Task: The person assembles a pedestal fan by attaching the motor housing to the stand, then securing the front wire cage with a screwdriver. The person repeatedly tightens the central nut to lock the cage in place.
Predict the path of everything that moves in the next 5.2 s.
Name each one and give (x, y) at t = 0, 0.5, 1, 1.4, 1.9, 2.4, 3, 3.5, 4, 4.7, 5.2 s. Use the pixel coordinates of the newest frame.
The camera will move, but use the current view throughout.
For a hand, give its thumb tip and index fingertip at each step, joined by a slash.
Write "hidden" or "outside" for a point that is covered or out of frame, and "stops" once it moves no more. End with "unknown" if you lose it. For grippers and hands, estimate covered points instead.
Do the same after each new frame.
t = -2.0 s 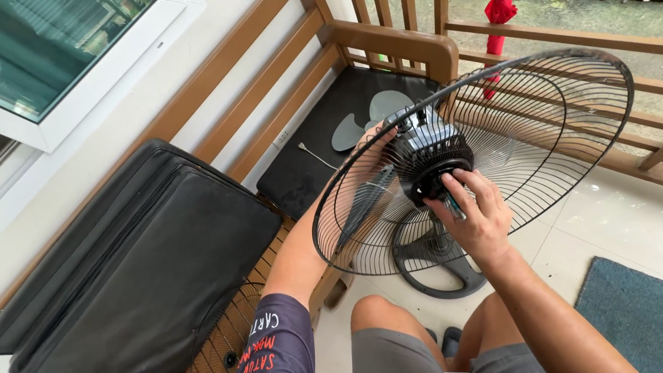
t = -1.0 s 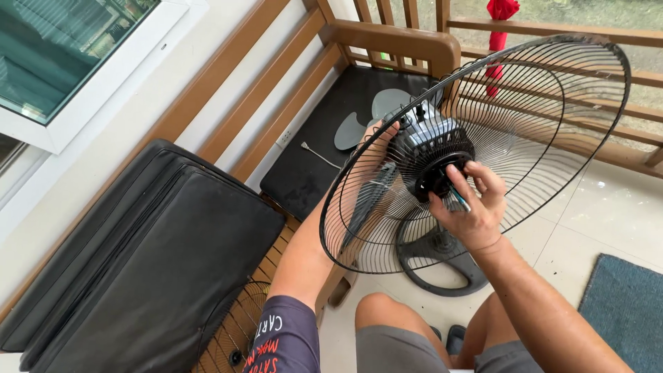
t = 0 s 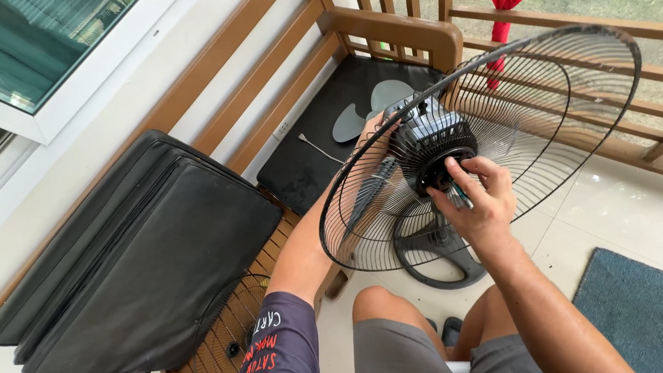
black wire rear fan guard: (474, 149) (475, 145) (483, 143) (480, 147) (480, 147) (474, 149) (474, 146) (474, 154) (473, 154) (475, 182) (474, 171)
black plastic guard lock nut: (446, 169) (445, 166) (447, 166) (444, 169) (447, 170) (446, 171) (445, 168) (443, 175) (440, 174) (458, 192) (453, 177)
pedestal fan motor on stand: (431, 128) (426, 125) (428, 126) (425, 128) (429, 130) (433, 126) (432, 125) (427, 130) (426, 130) (449, 145) (435, 132)
left hand: (396, 113)/(401, 123) (396, 107)/(410, 114) (398, 114)/(402, 122) (397, 112)/(404, 121) (397, 116)/(406, 123) (399, 112)/(412, 119) (405, 115)/(415, 117) (401, 117)/(412, 115) (402, 117)/(411, 111) (410, 112)/(417, 102) (307, 220)/(311, 212)
right hand: (434, 188)/(449, 160) (430, 185)/(441, 159) (421, 180)/(465, 156) (431, 187)/(461, 157) (449, 186)/(456, 163) (433, 188)/(453, 165) (424, 180)/(465, 171) (441, 189)/(457, 164) (435, 185)/(441, 169) (444, 208)/(471, 180) (438, 188)/(463, 166)

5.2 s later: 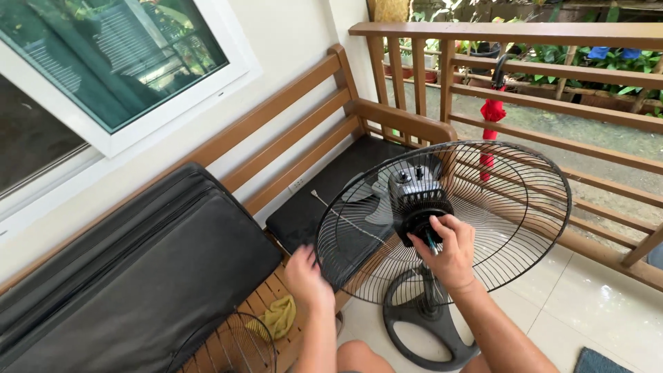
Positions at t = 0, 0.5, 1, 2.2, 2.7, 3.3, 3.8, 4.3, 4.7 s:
black wire rear fan guard: (442, 223) (438, 209) (435, 198) stops
black plastic guard lock nut: (426, 226) (417, 212) (416, 199) (418, 203) (418, 203) (420, 203) stops
left hand: (301, 250)/(305, 245) (408, 287)/(412, 290) (393, 279)/(400, 281) (391, 274)/(397, 275) (393, 270)/(400, 273) (381, 275)/(356, 270) (254, 206)/(269, 196) (328, 239)/(332, 235) (323, 205)/(328, 203)
right hand: (414, 235)/(433, 216) (417, 229)/(424, 206) (435, 221)/(412, 201) (445, 229)/(394, 219) (427, 227)/(413, 204) (416, 223)/(414, 202) (423, 225)/(412, 203) (420, 224)/(409, 203) (415, 225)/(411, 203)

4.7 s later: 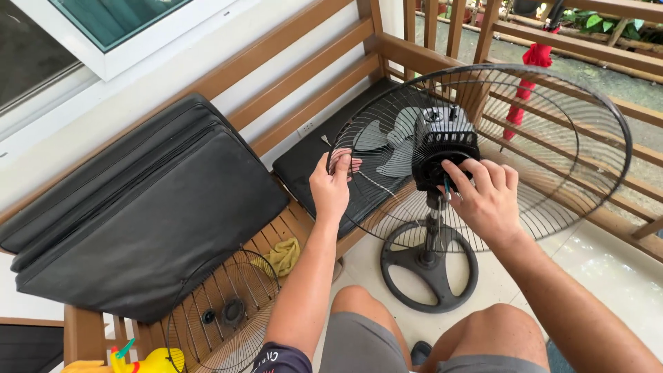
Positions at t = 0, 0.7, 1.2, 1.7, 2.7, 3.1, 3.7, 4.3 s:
black wire rear fan guard: (474, 160) (470, 161) (470, 161) (475, 161) (478, 160) (479, 159) (467, 160) (459, 159)
left hand: (346, 156)/(350, 155) (363, 216)/(365, 211) (376, 218)/(378, 217) (368, 211)/(373, 210) (384, 221)/(395, 224) (394, 226)/(405, 225) (402, 228)/(412, 228) (365, 225)/(362, 215)
right hand: (444, 186)/(445, 162) (440, 188)/(445, 162) (441, 185)/(445, 163) (439, 184)/(447, 160) (444, 186)/(450, 162) (462, 188)/(449, 162) (530, 222)/(582, 206) (564, 180)/(565, 169)

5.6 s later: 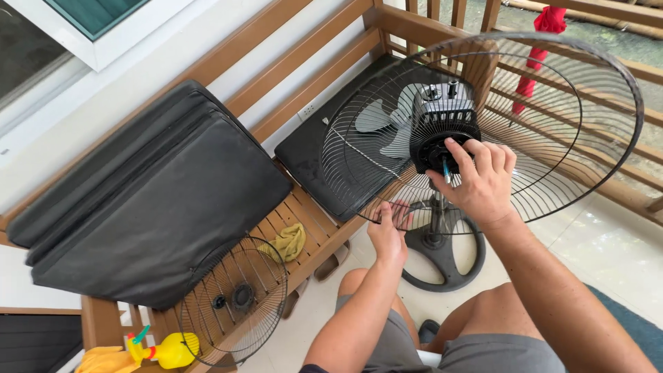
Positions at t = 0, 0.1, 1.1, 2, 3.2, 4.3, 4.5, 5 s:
black wire rear fan guard: (478, 135) (480, 135) (478, 134) (476, 132) (470, 140) (476, 141) (473, 147) (483, 165)
black plastic guard lock nut: (445, 153) (448, 153) (448, 154) (446, 150) (446, 155) (451, 151) (451, 155) (461, 175)
pedestal fan motor on stand: (444, 109) (444, 109) (444, 109) (444, 109) (444, 109) (444, 109) (444, 109) (450, 132)
left hand: (383, 204)/(389, 203) (381, 201)/(386, 200) (366, 191)/(369, 193) (367, 191)/(370, 191) (346, 218)/(344, 202) (391, 72)/(391, 70) (391, 101)/(401, 105) (412, 134)/(451, 137)
right hand: (434, 169)/(449, 141) (432, 169)/(449, 140) (432, 167)/(447, 141) (438, 163)/(449, 141) (441, 166)/(452, 140) (449, 172)/(460, 144) (449, 174)/(459, 149) (458, 193)/(468, 162)

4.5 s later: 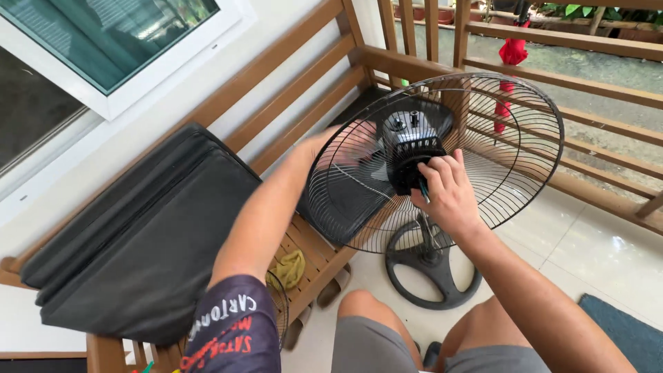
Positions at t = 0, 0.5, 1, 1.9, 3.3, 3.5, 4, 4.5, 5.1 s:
black wire rear fan guard: (435, 164) (446, 179) (448, 187) (451, 188) (451, 181) (450, 177) stops
black plastic guard lock nut: (420, 172) (429, 188) (430, 199) (434, 197) (433, 194) (434, 191) (433, 186) stops
pedestal fan motor on stand: (410, 136) (414, 152) (413, 162) (415, 160) (416, 157) (417, 155) (415, 148) stops
left hand: (362, 129)/(373, 131) (381, 157)/(418, 157) (382, 171)/(406, 162) (385, 169)/(406, 160) (382, 163)/(411, 165) (383, 163)/(406, 159) (268, 160)/(259, 146) (414, 223)/(412, 216) (433, 260)/(439, 264)
right hand: (418, 190)/(422, 166) (427, 206)/(430, 178) (422, 218)/(429, 186) (423, 219)/(432, 181) (427, 207)/(439, 186) (429, 206)/(433, 181) (426, 203)/(430, 175) (422, 201)/(428, 172) (420, 202)/(427, 171)

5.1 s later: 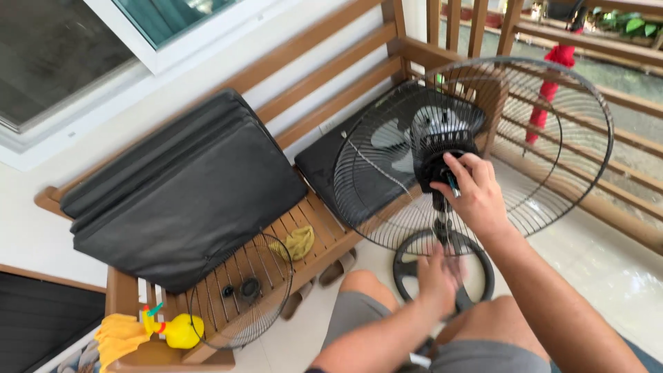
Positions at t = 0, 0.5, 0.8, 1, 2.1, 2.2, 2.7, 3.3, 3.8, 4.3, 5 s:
black wire rear fan guard: (470, 156) (465, 147) (466, 153) (470, 157) (474, 160) (476, 160) (475, 164) (475, 160) (475, 159) (460, 152) (465, 169)
black plastic guard lock nut: (449, 168) (444, 163) (440, 167) (440, 169) (440, 172) (442, 172) (441, 173) (441, 172) (439, 171) (433, 166) (444, 177)
left hand: (438, 246)/(444, 251) (432, 239)/(438, 241) (430, 238)/(437, 241) (430, 238)/(438, 240) (417, 235)/(427, 242) (417, 235)/(427, 242) (416, 235)/(426, 242) (417, 236)/(426, 242) (411, 233)/(421, 239) (345, 246)/(339, 231) (443, 138)/(447, 136)
right hand: (435, 182)/(447, 152) (435, 180)/(440, 150) (431, 180)/(436, 153) (430, 182)/(438, 157) (430, 188)/(449, 166) (436, 186)/(441, 165) (437, 184)/(449, 174) (432, 184)/(444, 162) (427, 183)/(442, 161) (428, 179)/(428, 159) (435, 192)/(446, 165)

